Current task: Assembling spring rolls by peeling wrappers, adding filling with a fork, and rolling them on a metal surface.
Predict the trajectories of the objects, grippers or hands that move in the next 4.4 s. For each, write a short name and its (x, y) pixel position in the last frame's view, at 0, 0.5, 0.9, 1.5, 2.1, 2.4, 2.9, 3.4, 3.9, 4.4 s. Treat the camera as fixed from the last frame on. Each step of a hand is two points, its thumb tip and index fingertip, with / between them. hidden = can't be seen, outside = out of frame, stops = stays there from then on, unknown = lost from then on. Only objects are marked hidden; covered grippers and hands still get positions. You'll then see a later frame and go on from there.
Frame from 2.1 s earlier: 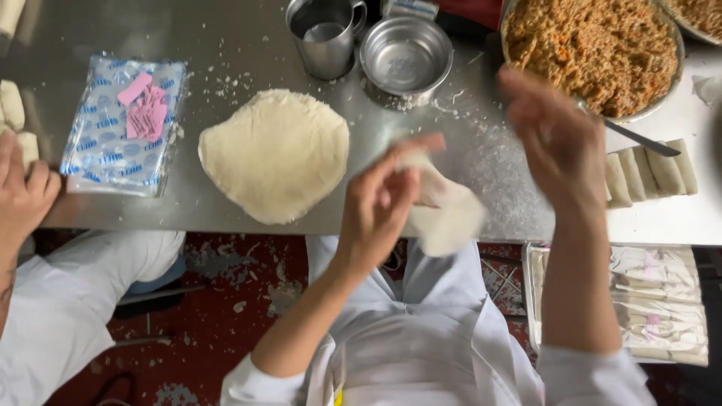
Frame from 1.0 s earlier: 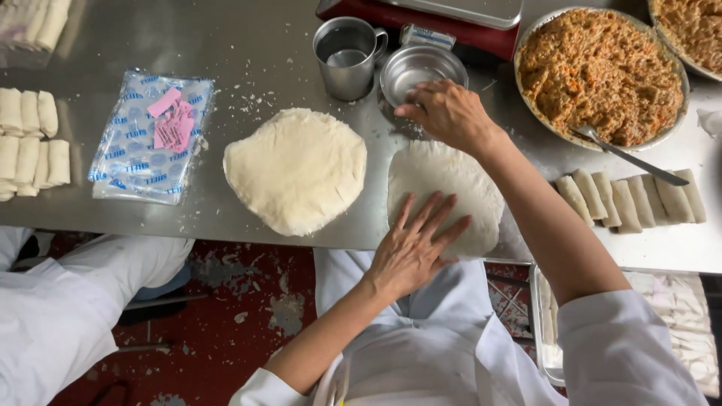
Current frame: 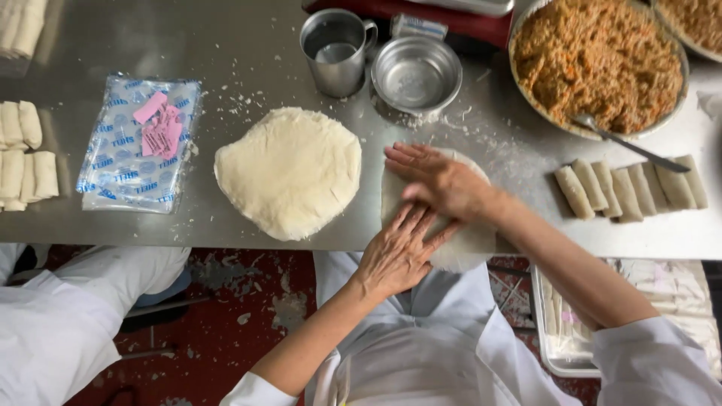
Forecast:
thin white spring roll wrapper: (438, 209) (445, 209) (447, 209) (449, 207) (447, 208) (449, 209) (442, 208) (444, 203) (459, 187) (443, 192)
metal fork: (630, 145) (630, 145) (660, 124) (678, 66) (670, 77) (530, 200) (479, 245) (479, 232) (599, 113) (615, 146)
left hand: (431, 263)/(461, 221) (408, 254)/(425, 213) (408, 258)/(421, 199) (420, 258)/(436, 201) (424, 255)/(440, 210) (436, 258)/(401, 209) (426, 259)/(412, 214) (442, 259)/(445, 222) (436, 181)/(439, 167) (429, 240)/(430, 207)
right hand: (399, 197)/(384, 163) (614, 181)/(616, 143) (639, 151)/(637, 136) (657, 82)/(640, 79) (653, 91)/(645, 87) (536, 214)/(527, 191) (535, 250)/(498, 243) (508, 233)/(487, 223) (631, 122)/(618, 125) (461, 237)/(445, 215)

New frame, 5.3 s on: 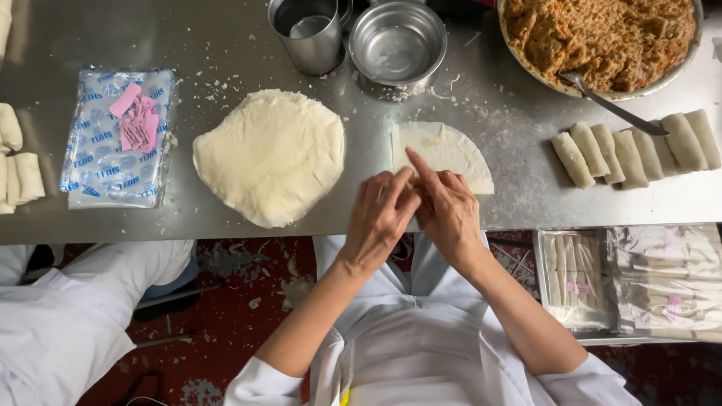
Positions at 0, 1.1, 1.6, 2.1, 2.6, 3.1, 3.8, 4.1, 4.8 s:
thin white spring roll wrapper: (440, 158) (418, 153) (426, 149) (427, 144) (423, 146) (415, 149) (424, 154) (423, 152) (432, 138)
left hand: (413, 194)/(411, 196) (420, 206)/(436, 177) (417, 179)/(427, 165) (420, 173)/(439, 158) (405, 179)/(429, 145) (407, 184)/(427, 158) (422, 166)/(435, 141) (416, 159)/(426, 154) (422, 143)/(420, 138)
right hand: (418, 189)/(413, 153) (431, 198)/(428, 190) (436, 189)/(431, 175) (446, 158)/(443, 108) (387, 102)/(386, 65) (437, 174)/(432, 115) (423, 130)/(416, 81) (434, 168)/(438, 164) (443, 132)/(442, 131)

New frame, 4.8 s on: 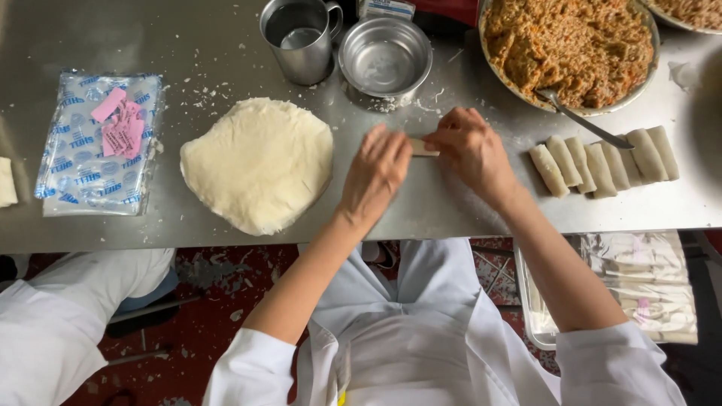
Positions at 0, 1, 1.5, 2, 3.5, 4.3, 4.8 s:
thin white spring roll wrapper: (421, 148) (413, 241) (463, 229) (453, 231) (544, 173) stops
thin white spring roll wrapper: hidden hidden hidden hidden (229, 156) (241, 188) (252, 185)
left hand: (410, 153)/(409, 148) (429, 260)/(448, 217) (473, 241)/(478, 211) (442, 205)/(463, 171) (191, 155)/(199, 153) (227, 227)/(225, 220) (241, 227)/(239, 224)
right hand: (430, 142)/(430, 141) (450, 248)/(451, 209) (467, 245)/(467, 230) (468, 237)/(452, 223) (256, 157)/(258, 150) (231, 236)/(231, 233) (240, 227)/(242, 225)

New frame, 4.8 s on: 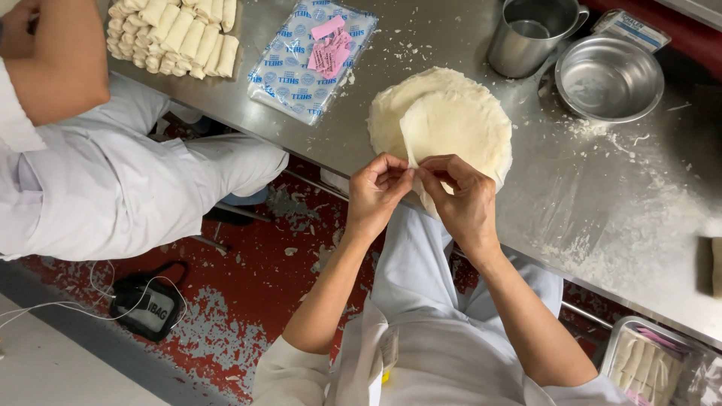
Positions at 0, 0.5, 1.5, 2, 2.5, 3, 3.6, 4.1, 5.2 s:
thin white spring roll wrapper: (449, 141) (455, 153) (487, 147) (639, 198) (622, 221) (594, 212) (582, 215) (575, 216) (591, 222)
left hand: (415, 174)/(412, 171) (426, 182)/(419, 175) (392, 101)/(388, 73) (459, 151)/(491, 100) (657, 168)/(657, 167) (529, 246)/(566, 243) (538, 247)/(606, 246) (536, 258)/(599, 251) (543, 262)/(609, 238)
right hand: (422, 173)/(425, 172) (437, 165)/(434, 158) (506, 107)/(512, 115) (704, 146)/(668, 149) (666, 230)/(657, 206) (636, 286)/(620, 261) (571, 108)/(585, 84) (554, 218)/(554, 164) outside

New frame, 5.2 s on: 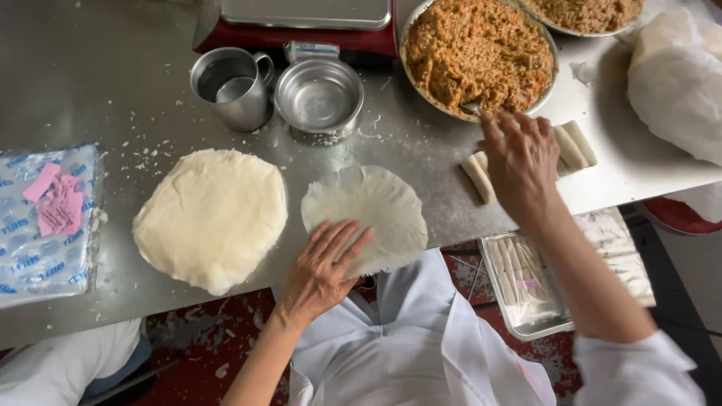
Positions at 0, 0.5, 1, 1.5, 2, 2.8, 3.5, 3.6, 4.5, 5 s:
thin white spring roll wrapper: (364, 219) (367, 215) (366, 214) (360, 217) (355, 217) (352, 208) (350, 206) (351, 203) (344, 200) (343, 201)
metal fork: (478, 112) (569, 54) (521, 61) (393, 238) (401, 236) (509, 122) stops
left hand: (362, 268)/(376, 229) (362, 267)/(345, 210) (360, 264)/(355, 212) (349, 266)/(315, 223) (364, 266)/(346, 236) (352, 248)/(352, 228) (324, 246)/(320, 248) (319, 243)/(316, 243) (349, 239)/(357, 220) (356, 244)/(354, 215)
right hand: (482, 142)/(485, 116) (588, 68)/(579, 59) (523, 72)/(519, 58) (427, 240)/(410, 240) (432, 233)/(410, 232) (363, 245)/(346, 226) (369, 222)/(344, 208) (342, 238)/(322, 230) (379, 222)/(367, 207) (310, 138)/(307, 119)

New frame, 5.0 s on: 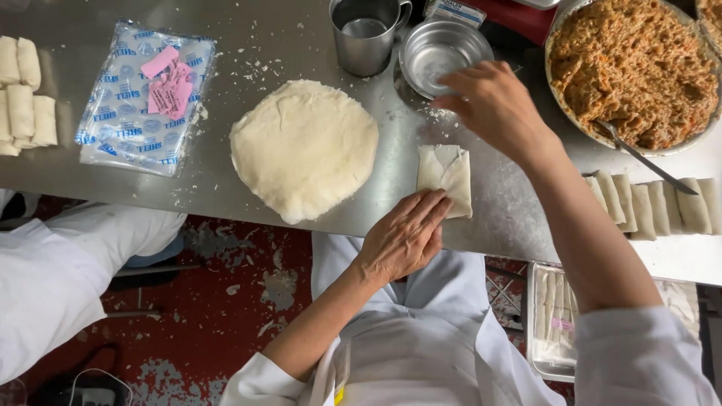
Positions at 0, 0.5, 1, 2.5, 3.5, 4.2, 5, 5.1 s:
thin white spring roll wrapper: (444, 180) (442, 182) (442, 187) (450, 180) (468, 165) (476, 249) (557, 207) (550, 200)
left hand: (441, 228)/(450, 199) (440, 231)/(448, 207) (445, 233)/(453, 206) (434, 175)/(446, 156) (442, 176)/(460, 164) (470, 270)/(491, 226) (491, 240)/(499, 188) (413, 233)/(420, 203)
right hand: (434, 106)/(438, 84) (460, 148)/(450, 129) (438, 202)/(422, 157) (461, 175)/(464, 168) (470, 187)/(464, 176) (489, 253)/(490, 239) (545, 214)/(575, 198) (547, 206)/(561, 196)

